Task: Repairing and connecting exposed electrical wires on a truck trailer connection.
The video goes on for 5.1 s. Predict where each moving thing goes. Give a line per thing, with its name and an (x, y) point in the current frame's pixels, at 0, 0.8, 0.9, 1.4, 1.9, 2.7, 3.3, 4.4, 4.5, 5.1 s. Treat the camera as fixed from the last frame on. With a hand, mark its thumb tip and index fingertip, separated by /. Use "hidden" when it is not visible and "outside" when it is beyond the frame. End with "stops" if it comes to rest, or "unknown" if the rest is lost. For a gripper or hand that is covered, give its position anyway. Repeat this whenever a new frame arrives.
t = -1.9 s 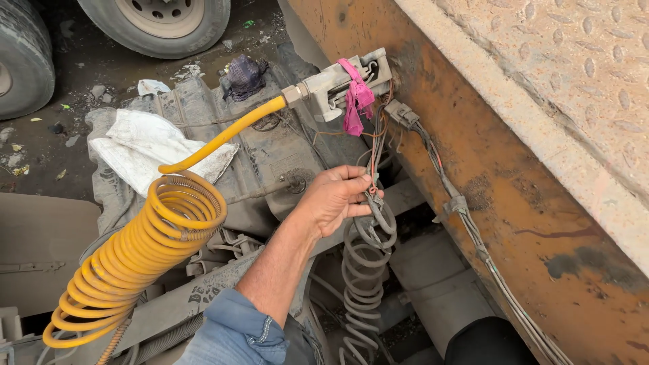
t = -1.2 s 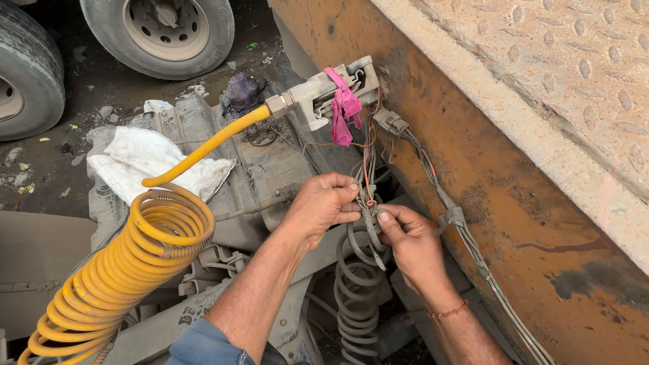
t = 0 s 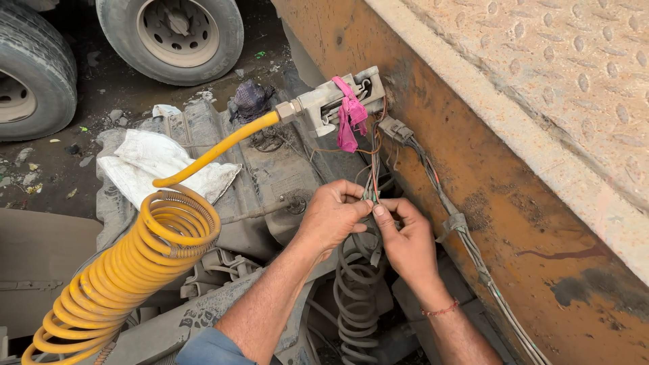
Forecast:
grey coiled cable with exposed wire ends: (371, 205) (364, 202) (363, 200) (366, 208) (364, 201) (364, 185) (363, 189) (364, 210) stops
left hand: (370, 202)/(367, 197) (362, 193)/(363, 201) (359, 191)/(363, 198) (357, 190)/(360, 195) (356, 179)/(359, 187) (361, 184)/(364, 180) (357, 168)/(359, 170) (357, 177)/(359, 169) (355, 181)/(357, 171) (353, 192)/(359, 191)
right hand: (381, 208)/(380, 200) (369, 202)/(363, 200) (369, 202)/(362, 201) (372, 206)/(363, 202) (382, 204)/(374, 207) (367, 177)/(373, 156) (362, 172)/(388, 130) (374, 283)/(395, 246) (371, 256)/(397, 221) (382, 208)/(373, 207)

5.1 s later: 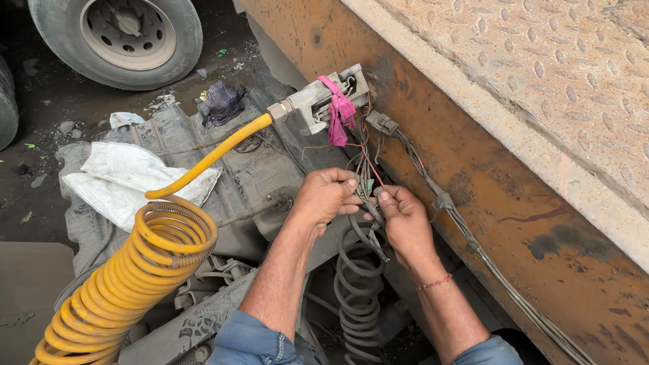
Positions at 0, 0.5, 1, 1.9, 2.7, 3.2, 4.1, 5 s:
left hand: (353, 180)/(358, 179) (363, 186)/(362, 184) (379, 200)/(372, 192) (346, 169)/(353, 174) (352, 176)/(354, 176) (343, 183)/(354, 178) (358, 183)/(361, 186) (365, 202)/(369, 201)
right hand: (381, 193)/(372, 193) (381, 212)/(375, 202) (375, 228)/(383, 239) (371, 173)/(364, 174) (370, 183)/(366, 181) (376, 183)/(369, 181) (370, 196)/(364, 190) (370, 193)/(363, 190)

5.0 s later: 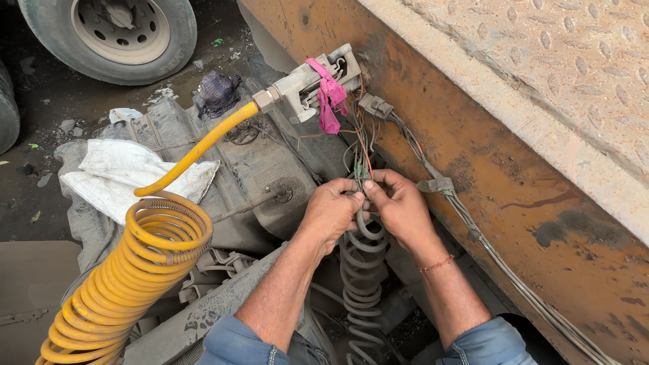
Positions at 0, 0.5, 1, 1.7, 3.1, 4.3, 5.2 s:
grey coiled cable with exposed wire ends: (362, 191) (359, 193) (363, 188) (358, 187) (362, 184) (366, 188) (361, 170)
left hand: (363, 194)/(366, 192) (352, 190)/(364, 192) (365, 179)/(356, 180) (348, 178)/(348, 179) (358, 185)/(353, 176) (349, 173)/(357, 176) (362, 185)/(352, 172)
right hand: (367, 184)/(360, 182) (370, 185)/(362, 184) (369, 177)/(363, 184) (368, 166)/(368, 182) (372, 173)/(367, 179) (378, 181)/(379, 170) (362, 181)/(368, 181)

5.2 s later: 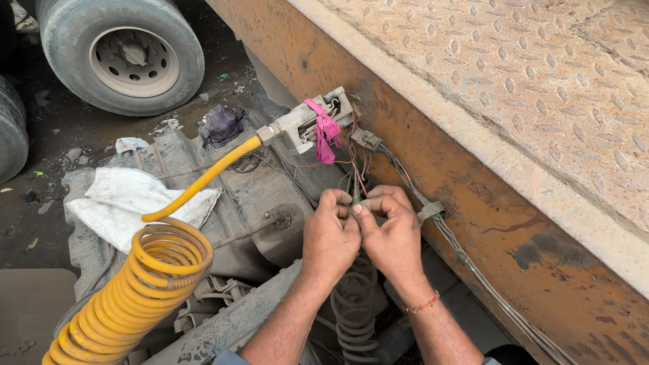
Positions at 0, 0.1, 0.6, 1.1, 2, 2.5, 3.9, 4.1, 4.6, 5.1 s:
grey coiled cable with exposed wire ends: (357, 198) (357, 199) (357, 211) (356, 209) (355, 211) (358, 211) (354, 216) stops
strip of green electrical tape: (356, 199) (356, 199) (354, 207) (355, 205) (355, 207) (358, 207) (353, 212) (352, 218) (334, 210) (343, 205)
left hand: (358, 212)/(349, 200) (353, 208)/(349, 203) (345, 204)/(356, 206) (349, 211)/(348, 205) (348, 200)/(356, 210) (356, 212)/(355, 205) (349, 222)/(348, 215) (346, 224)/(345, 218) (345, 208)/(347, 212) (344, 207)/(347, 219)
right hand: (358, 208)/(363, 208) (356, 208)/(360, 206) (358, 211)/(351, 193) (359, 210)/(363, 209) (358, 210)/(349, 195) (366, 212)/(371, 214) (369, 218)/(374, 218) (370, 219)/(375, 222) (364, 202)/(363, 206) (360, 211)/(350, 203)

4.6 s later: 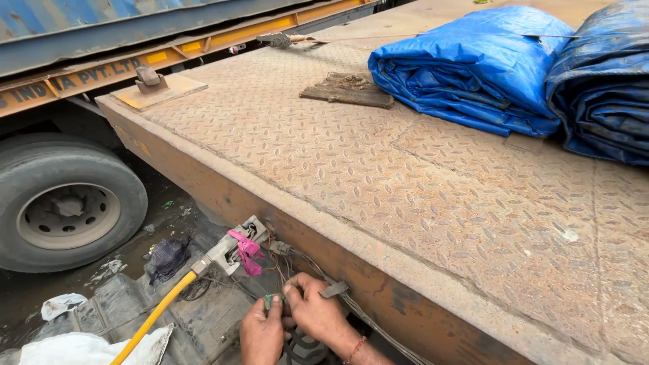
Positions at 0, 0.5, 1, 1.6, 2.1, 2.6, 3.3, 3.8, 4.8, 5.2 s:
grey coiled cable with exposed wire ends: (282, 302) (287, 299) (289, 300) (294, 302) (293, 291) (294, 294) (290, 292) (287, 291) (293, 296) (289, 290)
strip of green electrical tape: (269, 301) (277, 294) (288, 295) (292, 298) (286, 290) (290, 288) (288, 286) (286, 288) (284, 289) (290, 285)
left hand: (278, 296)/(282, 299) (280, 294)/(286, 305) (287, 297)/(285, 297) (289, 303)/(290, 297) (286, 291)/(289, 290) (289, 288)/(294, 292) (285, 303)/(280, 289) (290, 298)/(282, 287) (287, 297)/(286, 285) (285, 286)/(290, 284)
right hand: (287, 288)/(289, 292) (290, 296)/(281, 290) (291, 298)/(293, 296) (300, 296)/(302, 294) (298, 289)/(298, 288) (296, 293)/(290, 285) (295, 293)/(294, 291) (287, 297)/(301, 295) (300, 338)/(304, 334) (290, 299)/(294, 281)

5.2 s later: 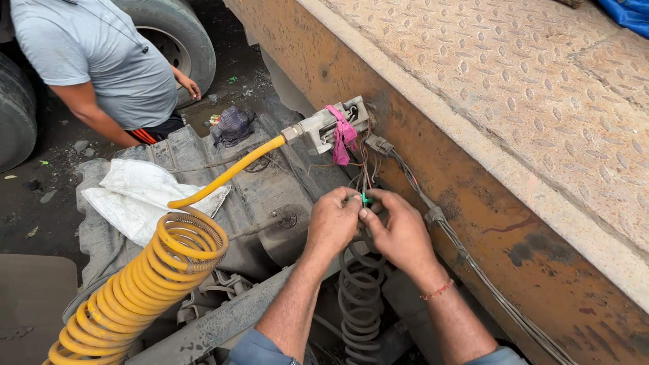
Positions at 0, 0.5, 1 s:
strip of green electrical tape: (365, 200) (334, 228) (363, 198)
right hand: (364, 213)/(373, 197) (340, 239)/(339, 232) (369, 207)/(369, 191)

